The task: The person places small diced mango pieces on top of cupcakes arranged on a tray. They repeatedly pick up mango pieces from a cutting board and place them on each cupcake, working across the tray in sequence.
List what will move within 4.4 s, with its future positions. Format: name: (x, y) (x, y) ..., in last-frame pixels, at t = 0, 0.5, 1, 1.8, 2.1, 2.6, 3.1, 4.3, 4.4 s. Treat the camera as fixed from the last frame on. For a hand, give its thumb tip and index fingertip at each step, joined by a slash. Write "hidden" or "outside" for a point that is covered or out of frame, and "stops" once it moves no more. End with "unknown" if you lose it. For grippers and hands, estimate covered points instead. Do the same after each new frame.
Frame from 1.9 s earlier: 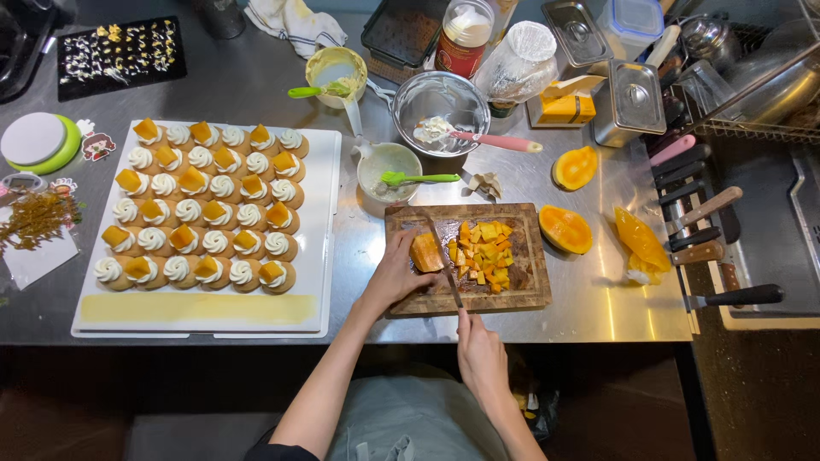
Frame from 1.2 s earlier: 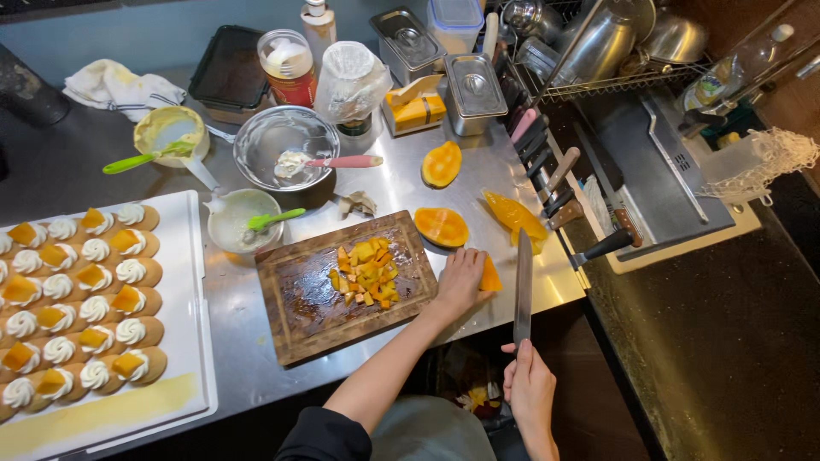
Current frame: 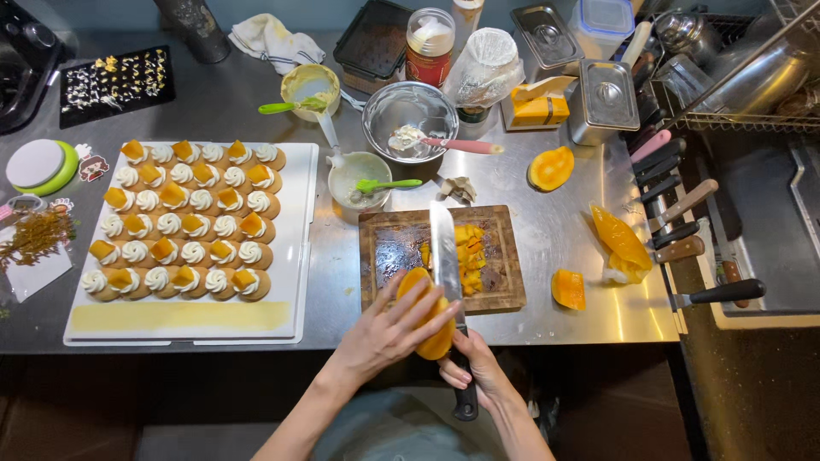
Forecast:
black-handled kitchen knife: (452, 305) (462, 302) (585, 272) (501, 249) (507, 256) stops
mango half: (425, 314) (425, 305) (532, 226) (533, 206) stops
handful of diced mango pieces: hidden hidden hidden hidden (439, 254) (393, 261) (368, 258) (300, 243) (264, 233)
left hand: (421, 314)/(459, 305) (407, 300)/(395, 262) (551, 256)/(518, 209) (327, 213)/(333, 217) (339, 201)/(343, 205) (349, 257)/(356, 245) (352, 250)/(363, 240) (295, 226)/(312, 219) (261, 212)/(278, 208)
right hand: (452, 332)/(441, 342) (455, 326)/(446, 334) (555, 307)/(547, 333) (502, 290)/(516, 267) (441, 265)/(442, 247) (387, 271)/(396, 250) (370, 274)/(381, 247) (301, 247)/(299, 236) (261, 234)/(259, 223)

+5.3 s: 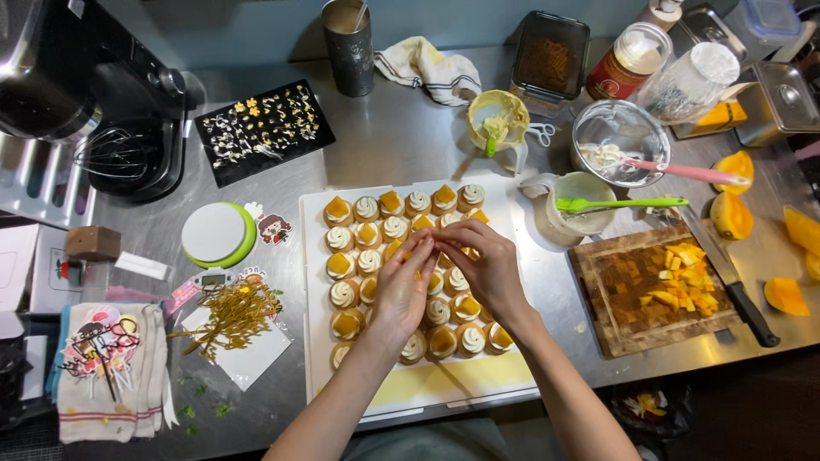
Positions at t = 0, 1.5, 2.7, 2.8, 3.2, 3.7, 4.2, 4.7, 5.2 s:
handful of diced mango pieces: hidden (324, 264) (355, 256) (351, 250) (314, 259) (323, 251) (293, 302) (295, 302) (354, 265)
left hand: (428, 243)/(425, 229) (309, 253)/(320, 236) (332, 232)/(362, 229) (326, 228)/(357, 224) (290, 246)/(317, 232) (301, 238)/(327, 224) (286, 267)/(290, 253) (282, 273)/(288, 261) (348, 244)/(358, 234)
right hand: (435, 244)/(432, 233) (373, 209)/(368, 206) (363, 238)/(361, 229) (365, 227)/(361, 219) (369, 208)/(367, 204) (343, 208)/(335, 202) (296, 280)/(287, 271) (302, 268)/(294, 263) (354, 254)/(351, 242)

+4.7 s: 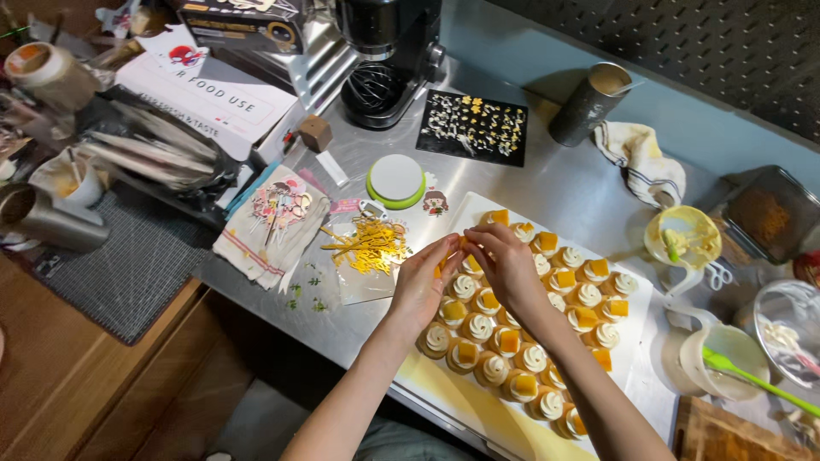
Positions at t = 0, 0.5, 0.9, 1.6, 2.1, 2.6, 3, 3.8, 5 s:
handful of diced mango pieces: (439, 268) (499, 272) (501, 253) (459, 235) (484, 251) (505, 265) hidden hidden (474, 234)
left hand: (449, 239)/(455, 233) (508, 252)/(517, 250) (509, 231)/(519, 238) (458, 210)/(475, 218) (480, 222)/(499, 235) (528, 241)/(532, 241) (528, 256)/(529, 248) (540, 246)/(534, 248) (481, 210)/(494, 218)
right hand: (467, 246)/(464, 238) (514, 263)/(520, 253) (526, 241)/(531, 232) (522, 242)/(522, 237) (498, 244)/(493, 229) (520, 267)/(521, 254) (530, 258)/(532, 246) (535, 255)/(534, 236) (530, 239)/(529, 239)

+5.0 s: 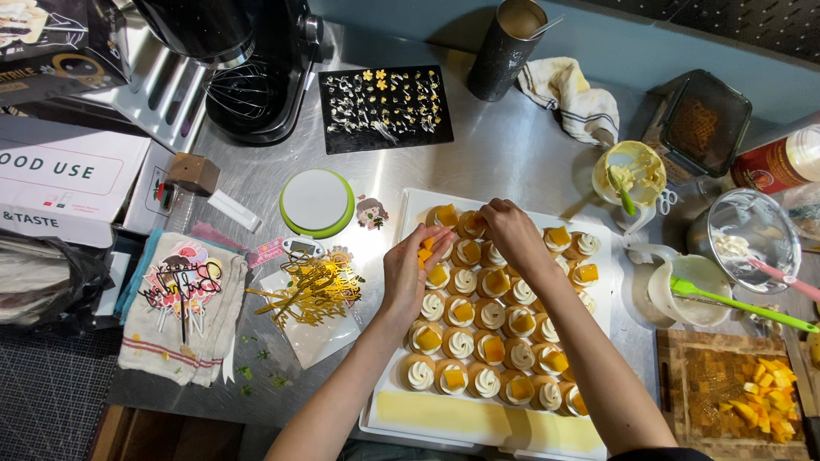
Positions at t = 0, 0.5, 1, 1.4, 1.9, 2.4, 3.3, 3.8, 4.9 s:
handful of diced mango pieces: (425, 251) (441, 256) (464, 274) (459, 274) (418, 251) (415, 250) (565, 311) (492, 290) hidden
left hand: (425, 224)/(441, 224) (418, 221)/(453, 227) (454, 223)/(489, 251) (451, 222)/(486, 254) (401, 210)/(439, 220) (394, 209)/(435, 217) (565, 292)/(574, 287) (488, 271)/(500, 261) (527, 254)/(547, 257)
right hand: (483, 224)/(482, 224) (464, 246)/(454, 234) (487, 268)/(474, 261) (490, 263)/(481, 251) (486, 235)/(486, 231) (482, 237)/(482, 236) (589, 307)/(589, 293) (535, 230)/(534, 219) (541, 289)/(537, 280)

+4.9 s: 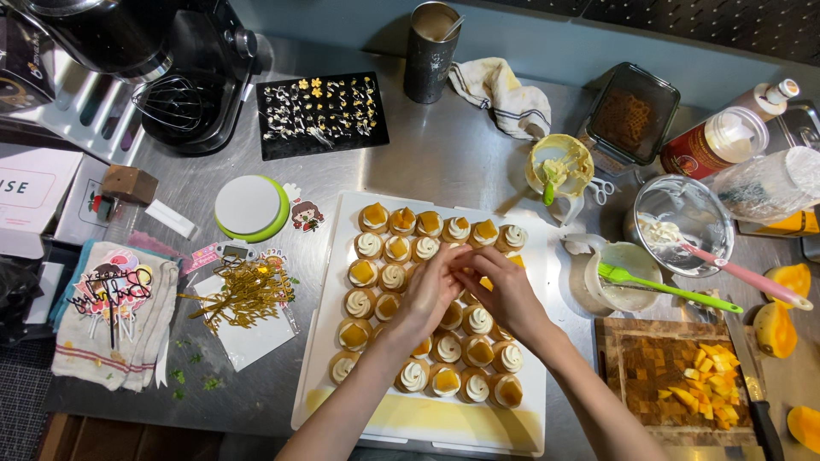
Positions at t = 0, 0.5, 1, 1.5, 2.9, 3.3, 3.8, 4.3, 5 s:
handful of diced mango pieces: hidden hidden hidden hidden (660, 395) (619, 378) (588, 387) (587, 388) (521, 362)
left hand: (443, 243)/(469, 247) (463, 261)/(466, 251) (451, 247)/(455, 242) (386, 239)/(391, 231) (615, 384)/(624, 380) (608, 384)/(595, 360) (583, 381)/(580, 363) (575, 365)/(583, 355) (534, 334)/(533, 322)
right hand: (457, 277)/(452, 268) (467, 271)/(475, 260) (465, 255)/(467, 247) (458, 235)/(457, 225) (675, 410)/(675, 385) (628, 393)/(622, 370) (579, 397)/(580, 373) (600, 400)/(600, 386) (558, 356)/(558, 349)

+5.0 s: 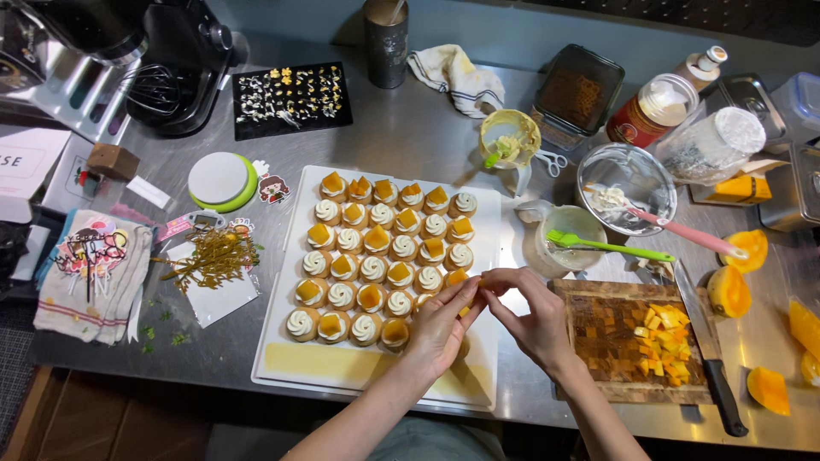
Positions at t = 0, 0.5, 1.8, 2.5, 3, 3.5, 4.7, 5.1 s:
handful of diced mango pieces: (463, 310) (392, 261) (398, 265) (425, 274) hidden hidden (422, 267) hidden
left hand: (473, 282)/(476, 274) (390, 240)/(400, 233) (385, 246)/(401, 235) (430, 251)/(434, 243) (412, 235)/(413, 226) (389, 250)/(395, 240) (426, 243)/(441, 241) (479, 249)/(480, 240)
right hand: (483, 290)/(479, 280) (426, 214)/(425, 201) (413, 256)/(401, 247) (442, 257)/(434, 253) (416, 229)/(414, 218) (433, 197)/(429, 188) (437, 254)/(427, 244) (490, 245)/(484, 236)

